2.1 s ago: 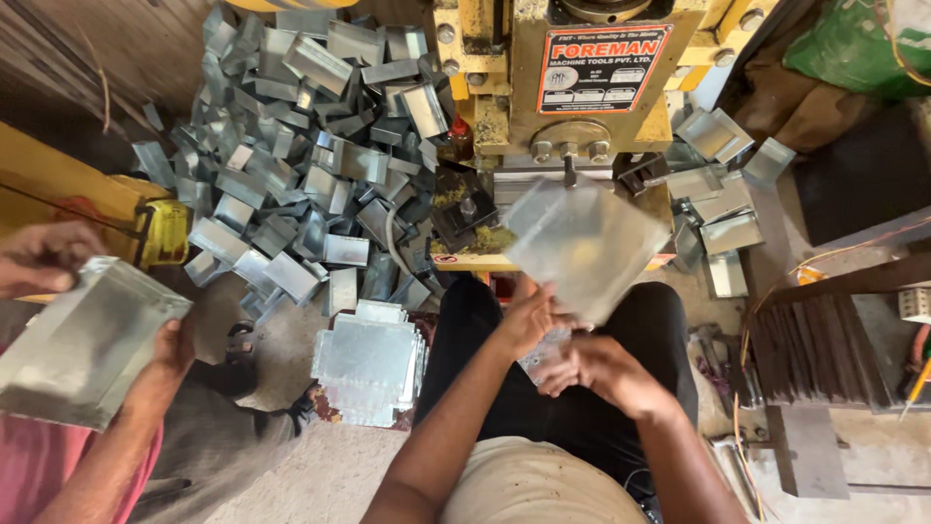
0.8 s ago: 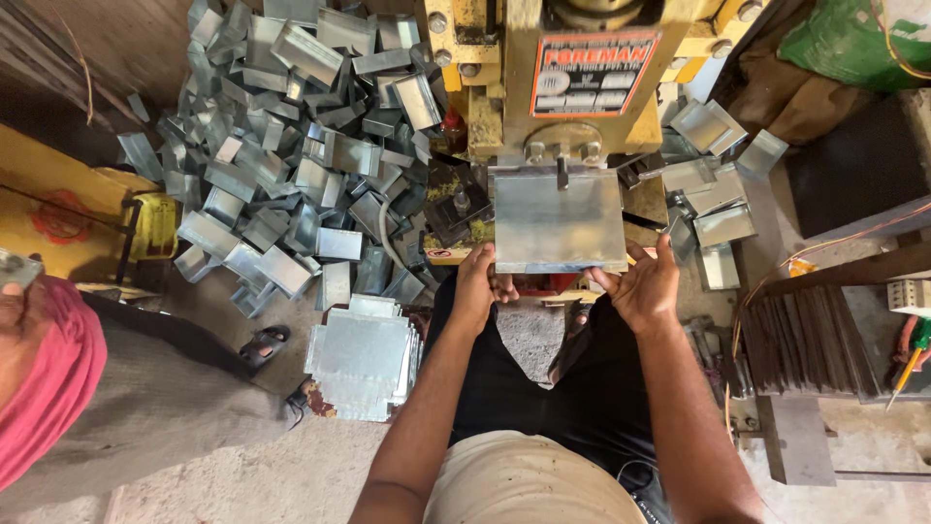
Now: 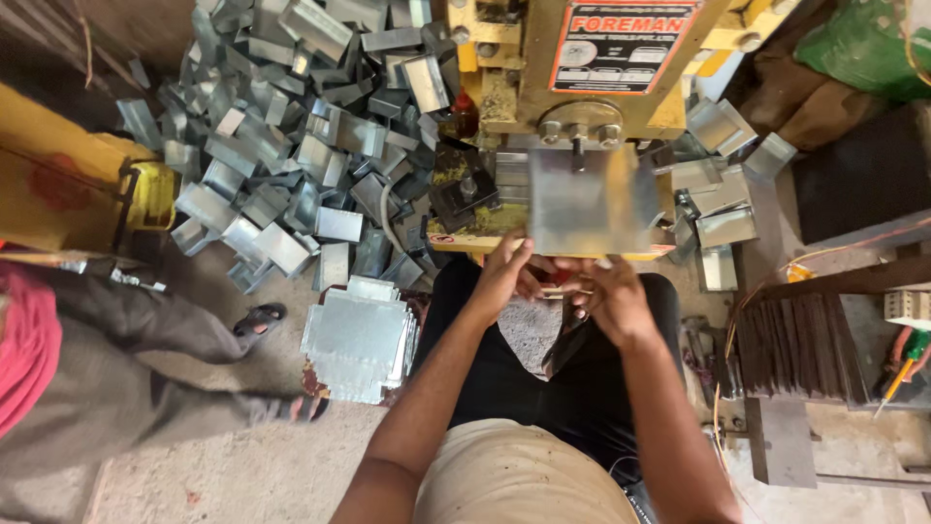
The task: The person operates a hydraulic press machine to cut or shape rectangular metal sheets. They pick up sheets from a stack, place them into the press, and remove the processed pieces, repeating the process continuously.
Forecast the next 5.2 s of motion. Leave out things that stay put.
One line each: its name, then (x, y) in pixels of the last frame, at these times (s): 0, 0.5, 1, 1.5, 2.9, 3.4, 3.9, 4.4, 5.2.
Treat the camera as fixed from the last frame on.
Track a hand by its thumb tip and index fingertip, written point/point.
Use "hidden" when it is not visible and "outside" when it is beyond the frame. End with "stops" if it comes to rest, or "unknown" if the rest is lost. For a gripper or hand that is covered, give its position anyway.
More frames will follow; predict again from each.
notched galvanized metal sheet: (589, 201) (558, 208) (565, 199) (577, 198) (571, 191) (568, 227) (779, 163) (726, 111) (726, 111)
notched galvanized metal sheet: (355, 336) (355, 336) (355, 336) (355, 336) (355, 336) (355, 336) (355, 336) (357, 331) (368, 321)
left hand: (524, 242)/(529, 231) (511, 238)/(510, 230) (538, 266)/(551, 283) (584, 233)/(584, 253) (532, 225)/(503, 205) (544, 278)/(521, 237) (402, 326)/(392, 303) (399, 356)/(379, 328) (354, 345)/(315, 324)
right hand: (595, 258)/(583, 252) (570, 254)/(550, 263) (582, 256)/(567, 257) (650, 245)/(607, 243) (599, 229)/(633, 205) (637, 239)/(639, 228) (781, 257)/(742, 231) (677, 270)/(646, 265) (589, 302)/(563, 299)

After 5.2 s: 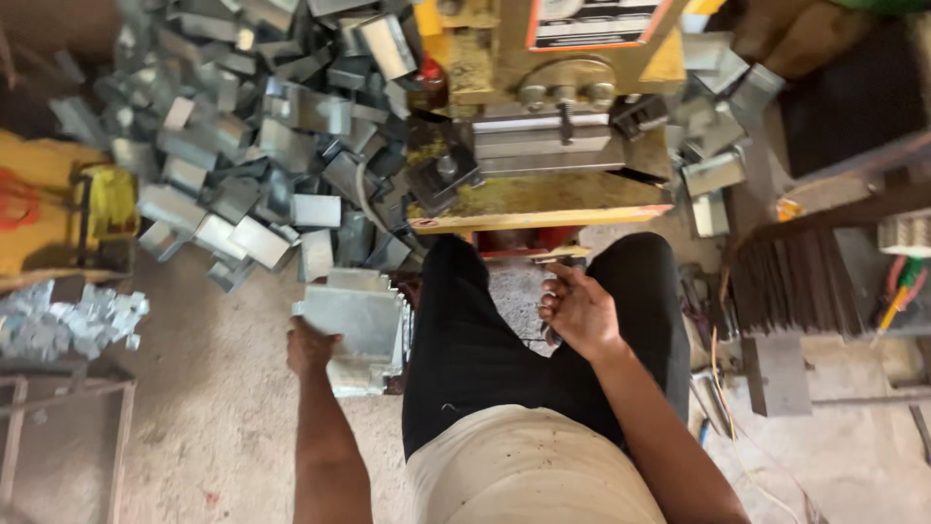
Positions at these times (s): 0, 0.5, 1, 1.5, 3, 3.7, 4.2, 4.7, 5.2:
notched galvanized metal sheet: (351, 317) (350, 289) (566, 243) (578, 198) (589, 214) (572, 187) (563, 176) (549, 186) (559, 176)
left hand: (343, 338)/(299, 321) (311, 317)/(303, 316) (468, 242)/(459, 228) (498, 221)/(501, 218) (524, 233)/(520, 216) (478, 209)/(503, 223) (483, 208)/(535, 236) (506, 220)/(496, 193) (524, 248)/(526, 240)
right hand: (581, 273)/(553, 272) (558, 289)/(538, 282) (597, 281)/(586, 250) (617, 214)/(627, 178) (672, 228)/(644, 227) (677, 191)/(619, 193) (626, 167)/(612, 170) (574, 230)/(554, 235) (575, 219)/(566, 226)

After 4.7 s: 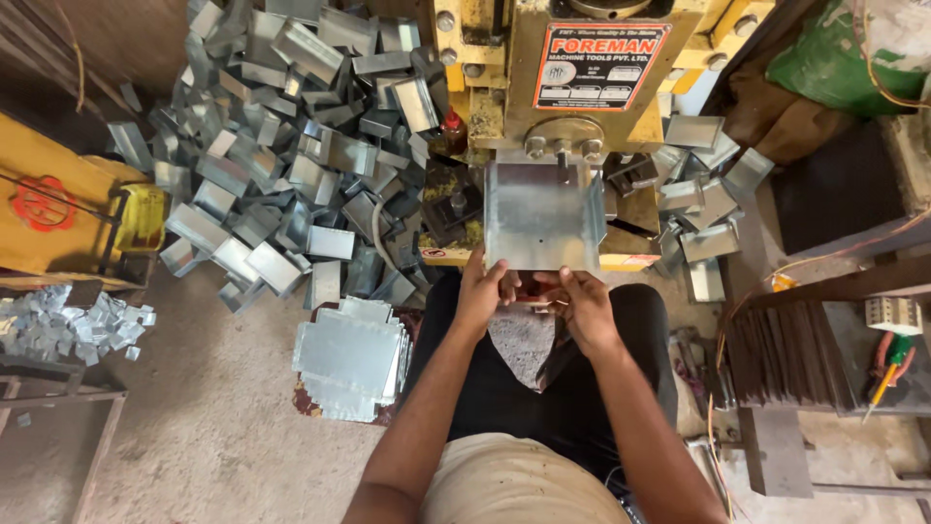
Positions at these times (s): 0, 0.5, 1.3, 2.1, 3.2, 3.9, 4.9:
notched galvanized metal sheet: (543, 217) (552, 213) (562, 206) (554, 193) (556, 209) (705, 261) (737, 128)
notched galvanized metal sheet: (346, 358) (346, 358) (346, 358) (346, 358) (346, 358) (346, 358) (342, 312)
left hand: (507, 255)/(500, 231) (522, 281)/(524, 275) (563, 233)/(567, 259) (512, 231)/(509, 219) (528, 250)/(490, 198) (405, 366)/(387, 334) (297, 340)/(289, 326)
right hand: (568, 268)/(550, 273) (571, 259)/(562, 266) (639, 245)/(595, 243) (578, 234)/(612, 191) (604, 229)/(606, 211) (739, 313)/(713, 288) (600, 309)/(576, 302)

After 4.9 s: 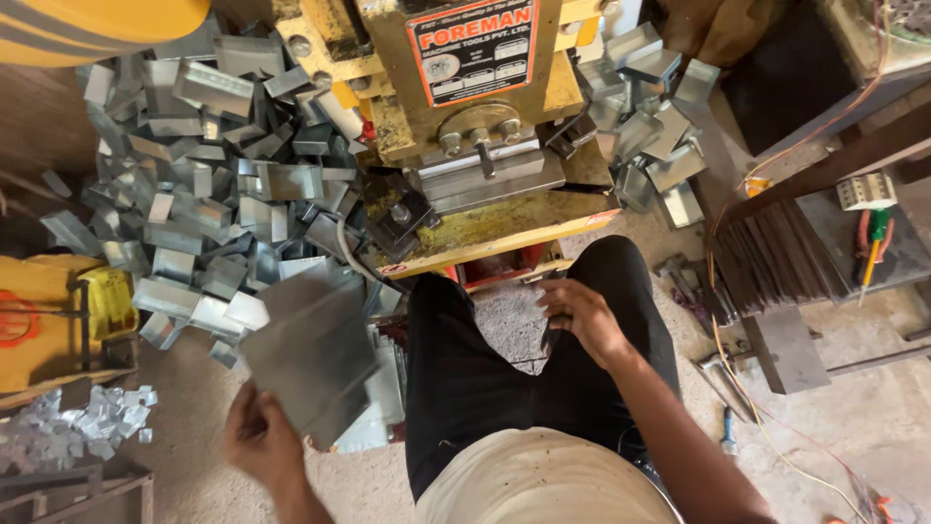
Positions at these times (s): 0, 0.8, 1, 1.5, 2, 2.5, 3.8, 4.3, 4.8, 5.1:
notched galvanized metal sheet: (313, 354) (504, 214) (505, 211) (503, 209) (506, 200) (500, 222) (514, 198) (549, 193) (497, 201) (493, 199)
left hand: (271, 395)/(259, 383) (453, 267)/(462, 274) (448, 251)/(459, 249) (420, 244)/(459, 239) (431, 252)/(468, 238) (499, 264)/(489, 245) (421, 255)/(460, 245) (479, 260)/(499, 244) (469, 251)/(463, 233) (465, 250)/(457, 229)
right hand: (564, 289)/(543, 286) (580, 252)/(580, 220) (576, 239)/(573, 210) (603, 211)/(571, 206) (571, 190)/(557, 183) (611, 265)/(590, 258) (619, 201)/(568, 208) (592, 215)/(592, 203) (527, 244)/(512, 255) (522, 243)/(516, 248)

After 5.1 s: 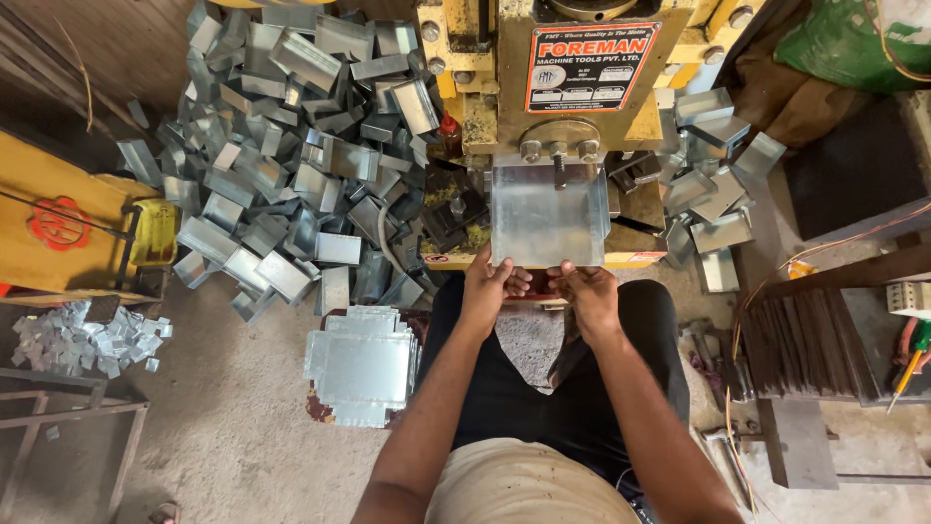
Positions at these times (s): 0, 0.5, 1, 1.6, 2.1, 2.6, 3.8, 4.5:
notched galvanized metal sheet: (548, 215) (558, 196) (579, 267) (549, 205) (550, 202) (559, 197) (755, 130) hidden
left hand: (511, 258)/(505, 237) (555, 257)/(556, 261) (540, 265)/(536, 292) (507, 249)/(493, 222) (507, 241)/(486, 220) (522, 239)/(484, 208) (392, 376)/(333, 343) (384, 376)/(329, 357)
right hand: (565, 263)/(558, 267) (582, 269)/(572, 272) (667, 232)/(606, 228) (572, 243)/(608, 199) (576, 239)/(605, 209) (578, 236)/(628, 200) (641, 254)/(627, 255) (526, 296)/(507, 301)

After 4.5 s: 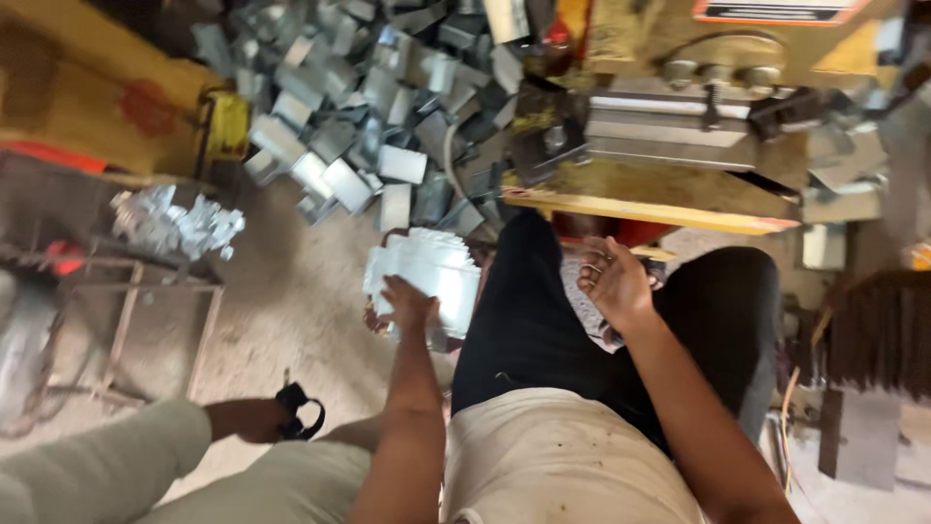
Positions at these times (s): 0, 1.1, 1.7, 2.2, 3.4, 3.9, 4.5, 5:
notched galvanized metal sheet: (419, 279) (405, 286) (527, 227) (693, 190) (699, 161) (689, 178) (689, 167) (684, 159)
left hand: (441, 297)/(389, 270) (451, 309)/(436, 278) (458, 245)/(449, 218) (592, 231)/(597, 219) (565, 168)/(603, 180) (637, 228)/(656, 203) (597, 208)/(602, 205) (584, 188)/(598, 188)
right hand: (613, 240)/(590, 243) (586, 256)/(567, 263) (619, 305)/(602, 274) (719, 241)/(715, 219) (802, 157)/(745, 154) (680, 285)/(650, 289) (776, 226)/(722, 209) (785, 194)/(718, 188)

